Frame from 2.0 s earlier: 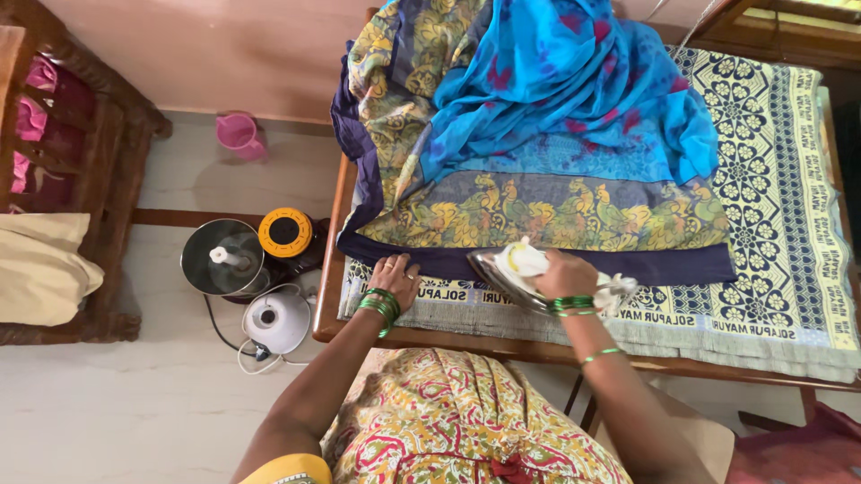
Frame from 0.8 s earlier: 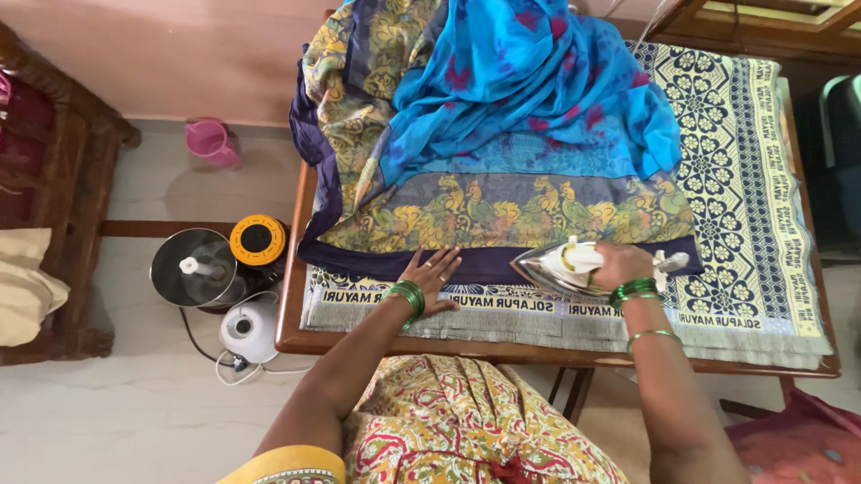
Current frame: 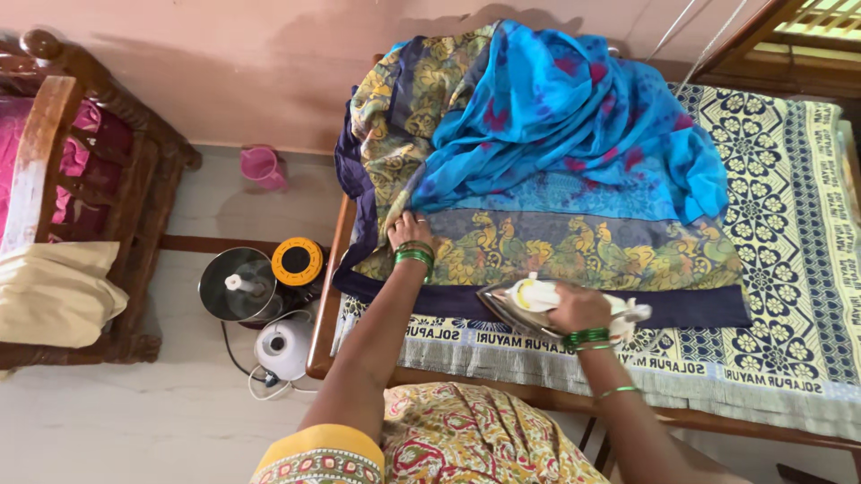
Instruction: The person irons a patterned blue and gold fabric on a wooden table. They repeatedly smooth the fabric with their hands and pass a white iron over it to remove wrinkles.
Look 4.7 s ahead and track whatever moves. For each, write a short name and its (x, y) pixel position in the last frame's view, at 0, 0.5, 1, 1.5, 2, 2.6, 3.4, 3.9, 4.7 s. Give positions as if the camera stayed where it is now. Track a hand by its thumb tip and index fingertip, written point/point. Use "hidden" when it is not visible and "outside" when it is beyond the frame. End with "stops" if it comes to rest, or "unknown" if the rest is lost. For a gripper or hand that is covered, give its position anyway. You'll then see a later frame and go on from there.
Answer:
white clothes iron: (543, 307) (523, 302) (528, 301) (569, 280) (564, 296) (560, 302) (555, 306) (645, 305) (582, 318)
left hand: (439, 240)/(417, 218) (419, 216)/(418, 213) (427, 211)/(412, 205) (470, 331)/(468, 325) (459, 329)/(465, 325) (457, 321)/(452, 319) (475, 319)/(479, 298) (490, 336)/(492, 297) (477, 319)/(473, 289)
right hand: (555, 302)/(555, 288) (535, 297)/(536, 291) (538, 296)/(541, 289) (571, 267)/(586, 264) (573, 286)/(580, 284) (573, 293)/(571, 287) (561, 298)/(568, 292) (665, 302)/(667, 289) (576, 306)/(593, 303)

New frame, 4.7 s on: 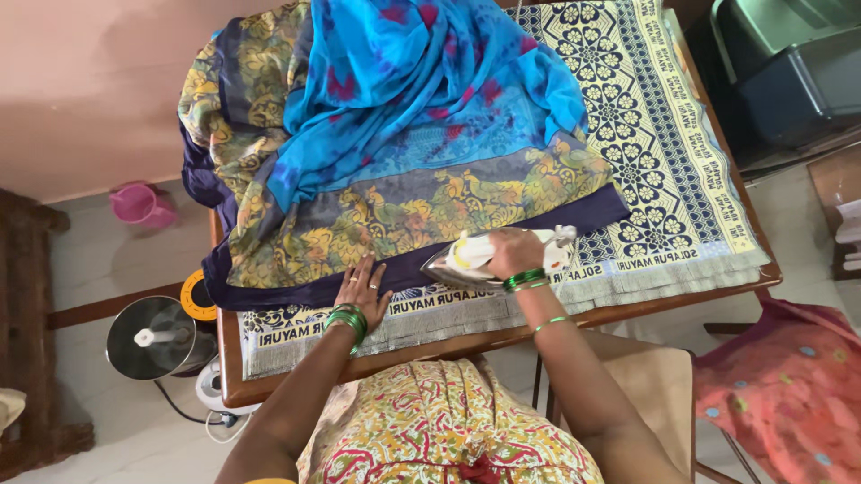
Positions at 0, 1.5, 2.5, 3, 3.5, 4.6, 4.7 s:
white clothes iron: (484, 259) (476, 212) (462, 260) (442, 256) (387, 262) (535, 242) (515, 249)
left hand: (390, 291)/(380, 262) (383, 304)/(367, 268) (317, 311)/(320, 303) (304, 310)/(307, 305) (306, 288)/(310, 274) (417, 302)/(411, 263) (416, 300)/(408, 261)
right hand: (476, 250)/(490, 242) (461, 203)/(481, 195) (457, 253)/(459, 244) (432, 247)/(438, 238) (384, 253)/(381, 249) (529, 240)/(549, 225) (506, 246)/(524, 233)

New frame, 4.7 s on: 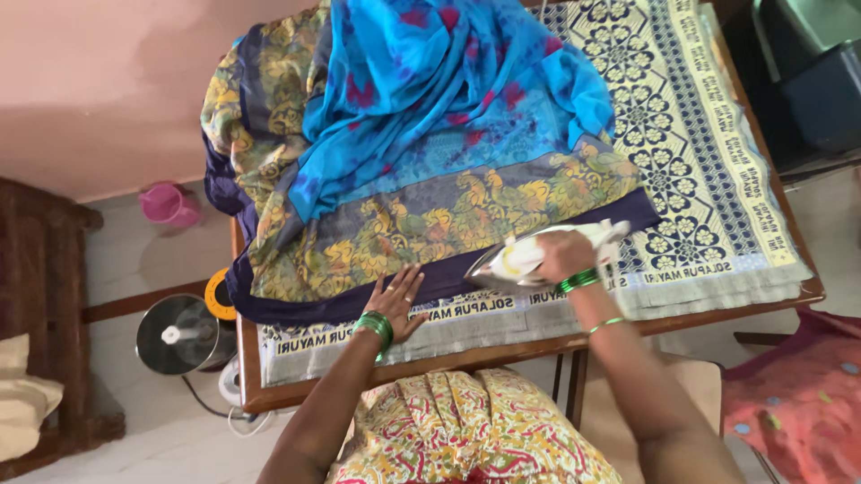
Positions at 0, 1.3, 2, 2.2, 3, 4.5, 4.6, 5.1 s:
white clothes iron: (531, 258) (752, 167) (755, 179) stops
blue and gold patterned sari: (417, 148) (417, 148) (417, 148) (417, 148) (464, 140) (499, 48) (530, 0) (437, 84)
left hand: (427, 313)/(419, 272) (492, 277)/(484, 243) (463, 280)/(460, 259) (445, 289)/(440, 277) (386, 273)/(385, 249) outside outside (370, 180)/(376, 179)
right hand: (520, 258)/(540, 245) (768, 180)/(787, 175) (696, 226)/(733, 215) (523, 278)/(524, 255) (677, 278)/(678, 260) outside outside (607, 190)/(595, 182)

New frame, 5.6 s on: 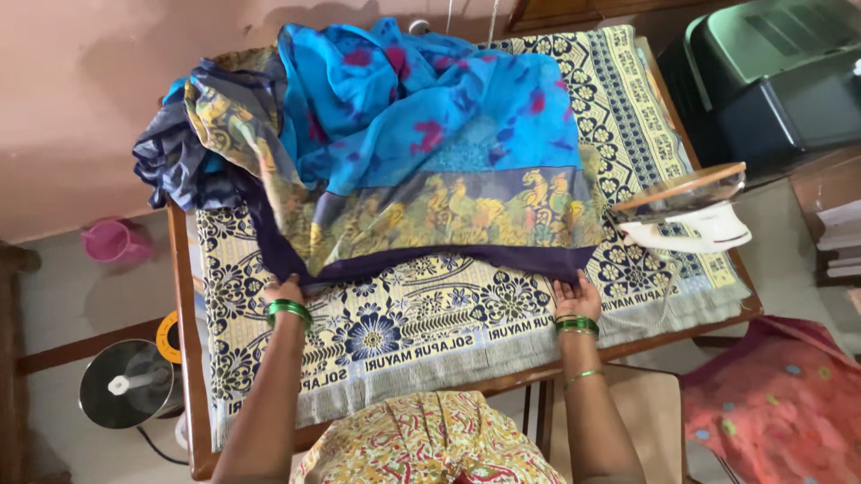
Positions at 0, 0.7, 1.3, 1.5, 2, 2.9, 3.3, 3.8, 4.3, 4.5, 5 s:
blue and gold patterned sari: (390, 151) (395, 179) (396, 190) (411, 192) (412, 197) (418, 174) (396, 180) (401, 163) (412, 171) (408, 174) (403, 210)
left hand: (295, 271)/(279, 271) (346, 314)/(345, 321) (340, 304)/(343, 307) (334, 324)/(331, 321) (326, 304)/(322, 296) (329, 150)/(320, 122) (278, 103)/(269, 99) (347, 222)/(309, 189) (258, 263)/(232, 261) (260, 329)/(231, 325) (244, 374)/(223, 382)
right hand: (582, 274)/(581, 262) (533, 303)/(539, 296) (494, 323)/(498, 313) (503, 318)/(504, 313) (497, 287)/(499, 276) (462, 238)/(473, 201) (464, 241)/(472, 203) (466, 243)/(475, 207) (466, 246)/(474, 211) (468, 247)/(479, 212) (509, 333)/(521, 315)

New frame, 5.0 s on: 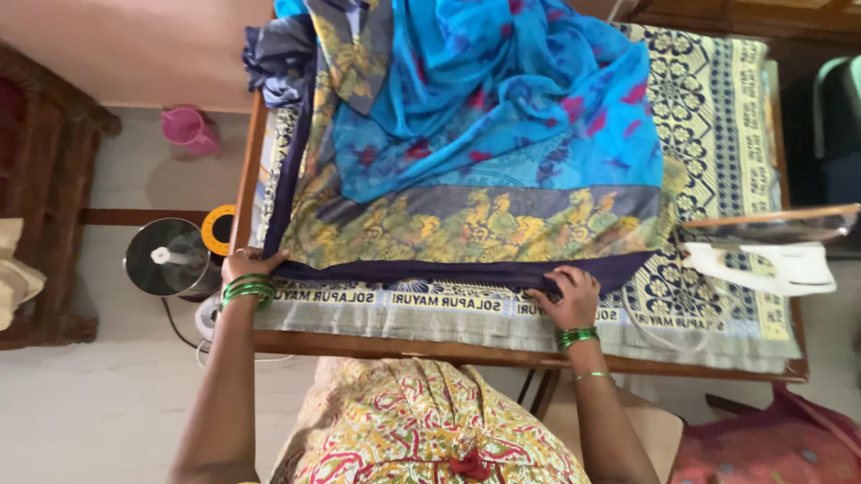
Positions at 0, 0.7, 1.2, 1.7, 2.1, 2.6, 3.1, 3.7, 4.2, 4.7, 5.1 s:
blue and gold patterned sari: (471, 145) (465, 147) (474, 123) (481, 142) (485, 140) (478, 144) (473, 138) (484, 121) (484, 128) (480, 132) (479, 139)
left hand: (286, 255)/(265, 258) (304, 275)/(285, 277) (288, 225)/(287, 219) (319, 261)/(296, 249) (360, 271)/(362, 267) (355, 269)/(353, 270) (331, 268)/(339, 263) (338, 231)/(340, 232) (369, 243)/(363, 229) (359, 238)/(362, 237) (379, 262)/(380, 263)
right hand: (534, 290)/(550, 277) (596, 294)/(611, 290) (649, 239)/(661, 234) (609, 286)/(634, 276) (548, 290)/(562, 282) (546, 297)/(552, 282) (554, 291)/(551, 287) (600, 266)/(604, 258) (629, 260)/(633, 251) (638, 273)/(639, 260) (632, 284)/(635, 277)

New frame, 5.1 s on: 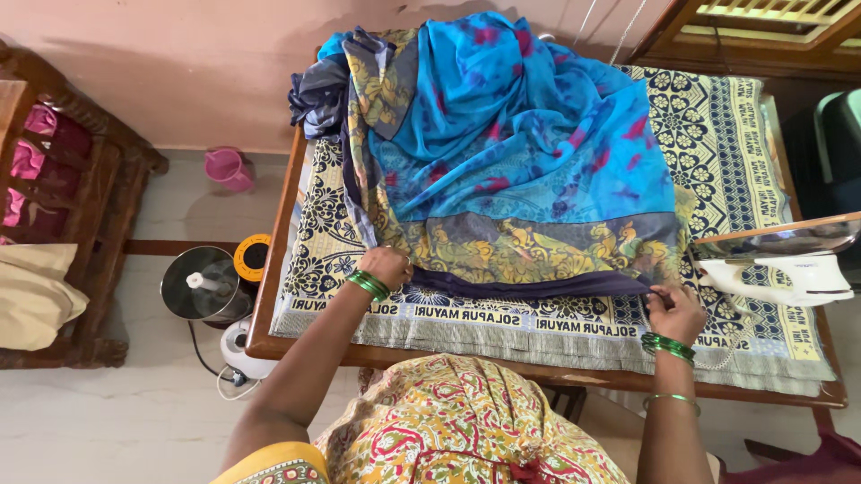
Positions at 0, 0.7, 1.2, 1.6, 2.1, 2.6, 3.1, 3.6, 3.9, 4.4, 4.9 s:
white clothes iron: (780, 262) (780, 262) (780, 262) (780, 262) (780, 262) (780, 262) (780, 262) (780, 262) (780, 262) (780, 262) (760, 228)
blue and gold patterned sari: (500, 161) (502, 163) (499, 167) (502, 162) (503, 153) (505, 143) (498, 124) (494, 148) (489, 156) (480, 155) (476, 165)
left hand: (407, 275)/(408, 276) (406, 281)/(405, 272) (402, 280)/(402, 274) (405, 279)/(406, 272) (391, 246)/(400, 244) (385, 224)/(380, 219) (371, 140)/(369, 140) (353, 252)/(357, 252) (348, 258)/(347, 260) (385, 259)/(382, 274) (380, 250)/(379, 260)
right hand: (652, 295)/(655, 287) (646, 310)/(652, 304) (633, 316)/(641, 313) (635, 314)/(643, 311) (649, 300)/(655, 298) (658, 275)/(660, 269) (693, 212)/(695, 210) (619, 301)/(613, 296) (619, 304)/(616, 299) (741, 268)/(781, 278) (752, 248)/(762, 247)

